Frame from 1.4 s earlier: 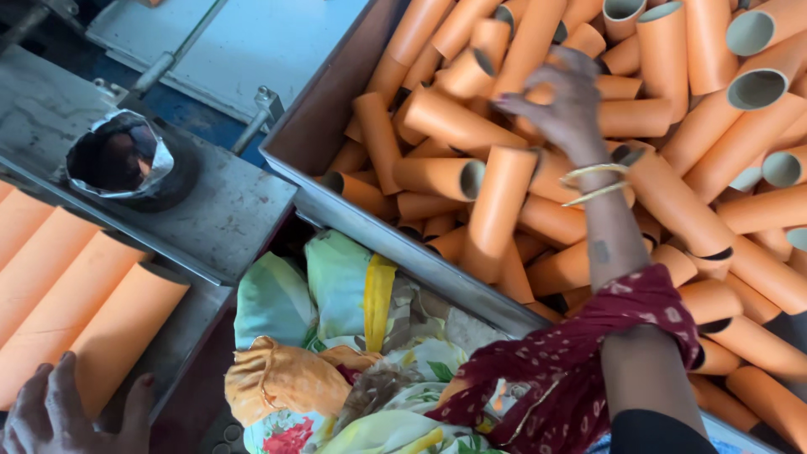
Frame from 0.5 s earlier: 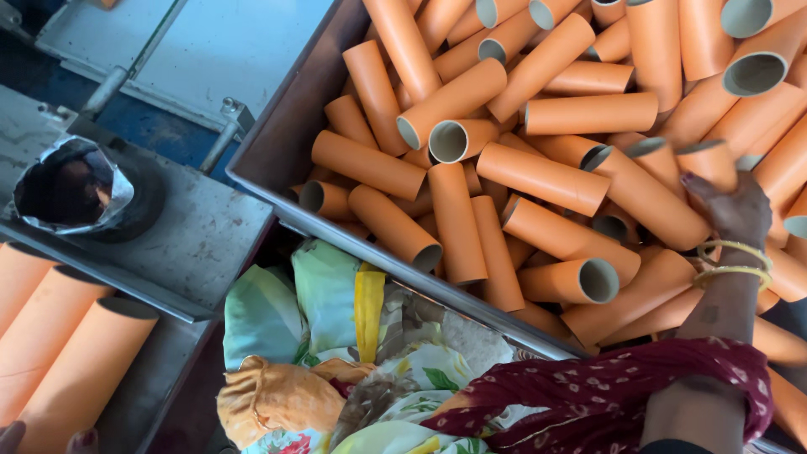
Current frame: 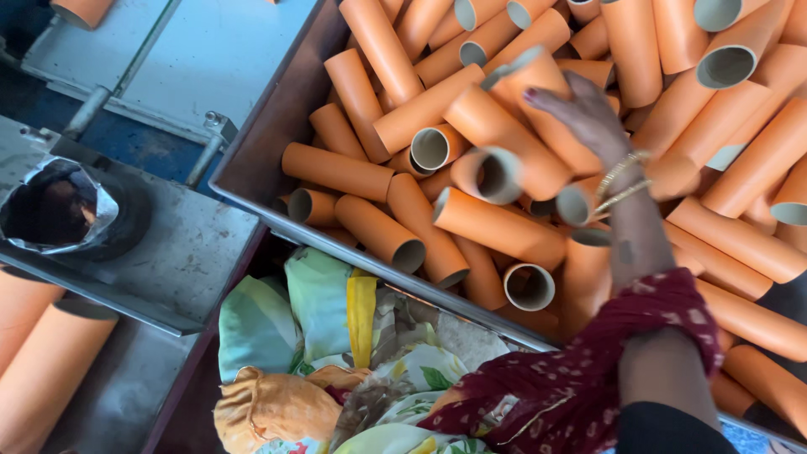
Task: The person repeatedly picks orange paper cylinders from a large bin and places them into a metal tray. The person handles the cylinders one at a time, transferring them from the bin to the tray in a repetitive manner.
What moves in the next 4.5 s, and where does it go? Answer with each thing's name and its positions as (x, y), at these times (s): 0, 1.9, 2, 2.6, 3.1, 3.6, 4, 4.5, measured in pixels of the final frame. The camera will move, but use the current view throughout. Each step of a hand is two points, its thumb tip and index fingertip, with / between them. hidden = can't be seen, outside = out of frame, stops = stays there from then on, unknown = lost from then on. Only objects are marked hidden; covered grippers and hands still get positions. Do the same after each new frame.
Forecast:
orange paper cylinder: hidden (707, 89) (674, 107) outside outside stops
orange paper cylinder: hidden (687, 176) (637, 189) (236, 450) outside (1, 429) outside outside
left hand: (160, 388)/(90, 378) (167, 423)/(86, 409) (192, 423)/(121, 393) (152, 402)/(64, 373) (282, 445)/(223, 365) (102, 403)/outside (83, 397)/(2, 374) (275, 427)/(219, 396)
right hand: (535, 100)/(550, 91) (752, 154)/(756, 143) (729, 185)/(740, 174) (338, 341)/(320, 341) (331, 391)/(316, 402) (415, 161)/(423, 106) (485, 165)/(466, 126) (508, 257)/(474, 251)

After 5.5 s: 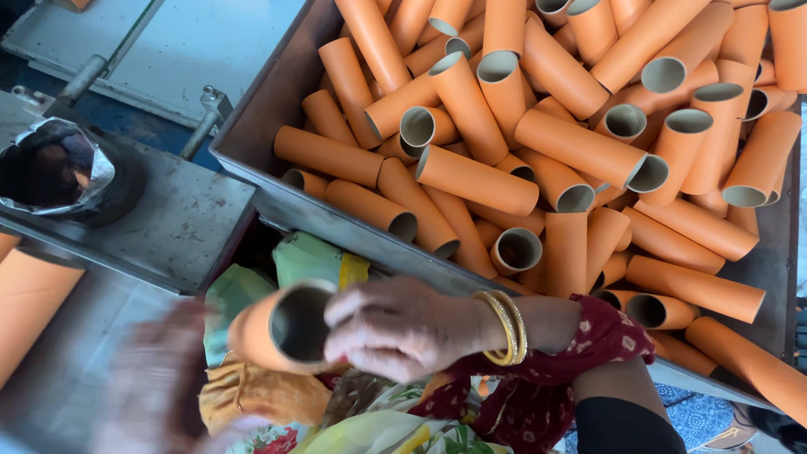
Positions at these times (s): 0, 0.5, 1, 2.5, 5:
orange paper cylinder: (284, 328) (27, 324) (36, 320) (1, 270) hidden
orange paper cylinder: (477, 180) (479, 179) (437, 156) (29, 338) (29, 338)
orange paper cylinder: hidden hidden hidden (488, 228) (44, 323)
orange paper cylinder: (590, 150) (590, 150) (590, 150) (590, 150) (597, 169)
left hand: (255, 407)/(195, 327) (153, 370)/(72, 333) (134, 360)/(48, 314) (277, 363)/(233, 293) (116, 350)/(31, 312)
right hand: (342, 355)/(331, 351) (436, 211)/(429, 152) (426, 192)/(436, 126) (494, 260)/(516, 192) (555, 173)/(570, 133)

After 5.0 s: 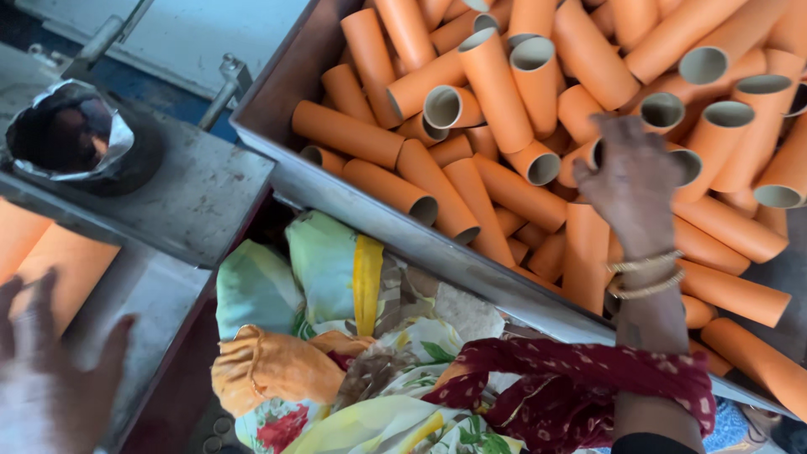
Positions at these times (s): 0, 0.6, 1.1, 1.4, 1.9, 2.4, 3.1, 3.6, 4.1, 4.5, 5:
orange paper cylinder: (61, 288) outside outside outside outside outside hidden hidden hidden hidden hidden
orange paper cylinder: (624, 161) (223, 302) (32, 288) (39, 291) outside stops
orange paper cylinder: (536, 86) (536, 86) (533, 59) (536, 63) (415, 140) outside outside outside stops
orange paper cylinder: hidden hidden hidden hidden hidden hidden (494, 6) (66, 247) (5, 279) (5, 288) outside
orange paper cylinder: hidden hidden hidden hidden hidden hidden (474, 78) (141, 305) (75, 323) (76, 322) (53, 321)
left hand: (130, 319)/(48, 276) (245, 330)/(202, 256) (60, 322)/outside (82, 320)/(3, 292) (292, 317)/(227, 243) (101, 314)/(7, 249) (78, 302)/(4, 279) (165, 366)/(24, 306) (132, 340)/(20, 284) (122, 345)/(11, 291) (136, 341)/(23, 284)
right hand: (577, 164)/(597, 122) (417, 223)/(411, 159) (510, 83)/(503, 19) (535, 81)/(508, 23) (504, 167)/(501, 146) (433, 84)/(440, 22) (543, 34)/(542, 18) (207, 204)/(194, 187) (275, 170)/(257, 145) (458, 170)/(460, 141) (506, 111)/(537, 103)

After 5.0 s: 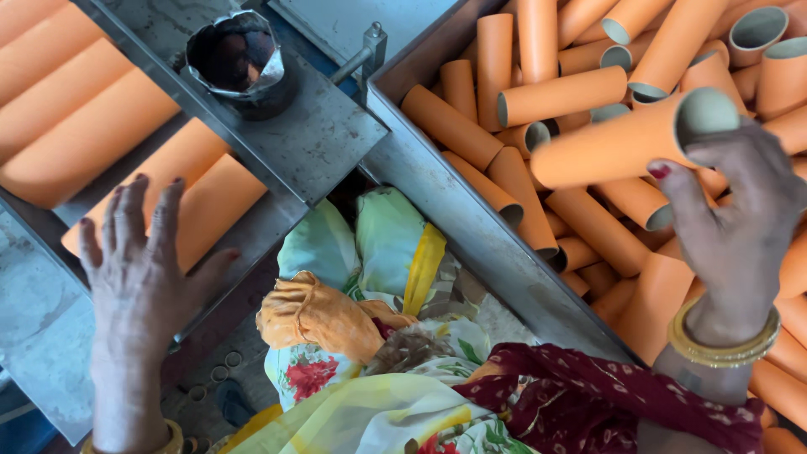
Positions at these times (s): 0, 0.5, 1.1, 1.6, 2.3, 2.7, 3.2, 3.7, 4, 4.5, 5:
orange paper cylinder: (145, 187) (75, 122) (75, 122) (75, 122) (75, 122) (75, 122) hidden hidden hidden hidden hidden
orange paper cylinder: (202, 217) (105, 157) (105, 157) (105, 157) (105, 157) (105, 157) hidden hidden hidden hidden hidden
orange paper cylinder: (630, 141) (346, 240) (202, 219) (142, 191) (142, 191) (142, 191) (142, 191) (142, 191) (142, 191) hidden hidden
orange paper cylinder: hidden hidden (521, 189) (416, 309) (207, 217) (152, 212) (152, 212) (152, 212) (152, 212) (152, 212) hidden
orange paper cylinder: hidden hidden hidden (537, 197) (550, 177) (427, 224) (200, 236) (205, 222) (190, 219) stops
orange paper cylinder: (451, 127) (451, 127) (451, 127) (451, 127) (451, 127) (451, 127) (450, 131) (482, 128) (494, 134) (235, 239) (198, 220)
left hand: (238, 258)/(177, 177) (333, 295)/(311, 210) (204, 259)/(162, 205) (398, 311)/(436, 272) (219, 256)/(175, 187) (383, 294)/(411, 265) (229, 263)/(183, 195) (221, 249)/(178, 206) (323, 292)/(297, 233) (260, 264)/(218, 192) (205, 256)/(167, 207)
right hand: (655, 160)/(691, 162) (500, 220)/(499, 170) (577, 184)/(556, 171) (483, 301)/(484, 275) (570, 215)/(580, 163) (463, 272)/(470, 199) (497, 163)/(481, 129) (531, 110)/(522, 98) (594, 163)/(584, 140) (594, 84)/(549, 72) (688, 172)/(713, 157)

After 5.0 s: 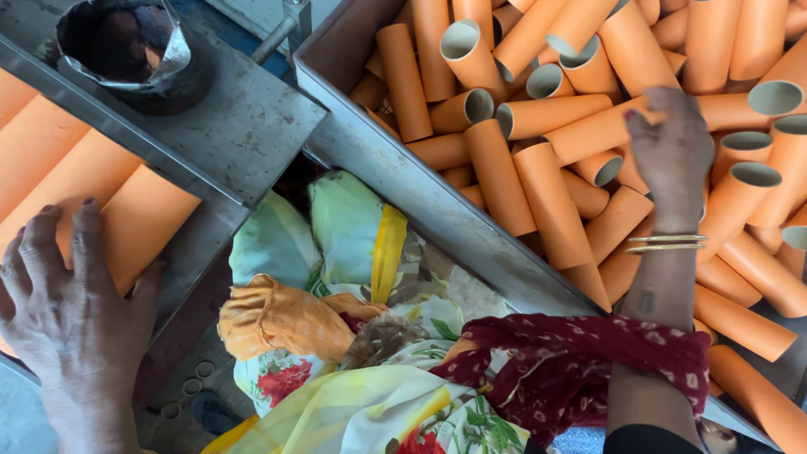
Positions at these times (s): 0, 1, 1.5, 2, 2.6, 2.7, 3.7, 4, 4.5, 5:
orange paper cylinder: (126, 240) (59, 207) (59, 207) (59, 207) (59, 207) (59, 207) hidden hidden hidden hidden
orange paper cylinder: (605, 130) (382, 261) (110, 231) (119, 230) (14, 191) (14, 191) (14, 191) (14, 191) (14, 191) hidden
orange paper cylinder: (501, 178) (501, 178) (501, 178) (487, 177) (589, 159) (609, 135) (71, 234) (8, 220) stops
orange paper cylinder: (552, 206) (552, 206) (552, 206) (528, 209) (612, 190) (632, 115) (404, 231) (350, 292) (101, 242) (76, 235)
left hand: (147, 277)/(87, 230) (345, 309)/(327, 222) (128, 281)/(59, 234) (138, 272)/(69, 233) (172, 270)/(111, 229) (233, 282)/(181, 228) (221, 301)/(143, 244) (366, 336)/(331, 243) (139, 277)/(70, 221) (139, 265)/(72, 227)
right hand: (629, 118)/(650, 99) (457, 278)/(466, 255) (506, 162)/(499, 129) (502, 144)/(478, 114) (664, 167)/(669, 159) (687, 177)/(690, 167) (440, 254)/(436, 258) (412, 308)/(408, 308) (505, 135)/(487, 119) (499, 151)/(497, 114)

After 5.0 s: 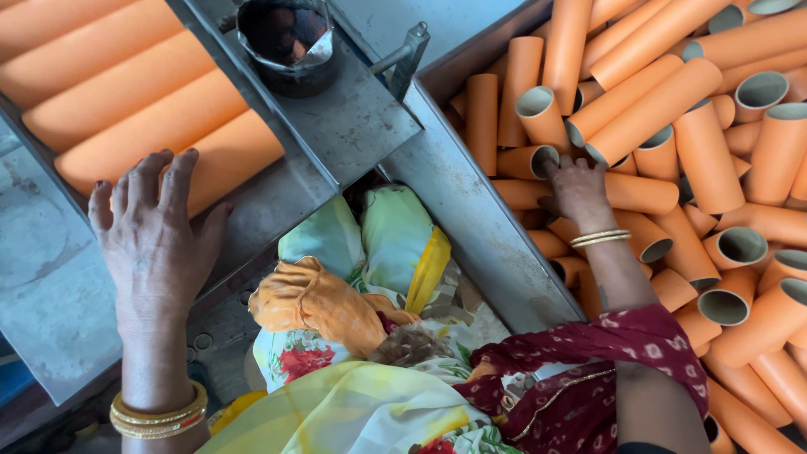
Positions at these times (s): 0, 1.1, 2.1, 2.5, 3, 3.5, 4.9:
orange paper cylinder: (212, 168) (148, 94) (148, 94) (148, 94) (148, 94) hidden hidden
orange paper cylinder: (618, 192) (445, 258) (177, 156) (177, 156) (177, 156) (177, 156) hidden
orange paper cylinder: hidden hidden (549, 160) (306, 187) (201, 173) (174, 158) hidden
orange paper cylinder: hidden (522, 142) hidden hidden (522, 151) (430, 240) (256, 153)
left hand: (226, 211)/(188, 161) (409, 281)/(417, 204) (346, 254)/(338, 175) (284, 238)/(274, 160) (208, 218)/(170, 146) (383, 302)/(369, 209) (440, 383)/(428, 345)
right hand: (548, 206)/(555, 172) (507, 280)/(524, 272) (579, 207)/(611, 154) (488, 158)/(494, 124) (515, 161)/(508, 147) (484, 287)/(486, 288) (382, 402)/(375, 391)

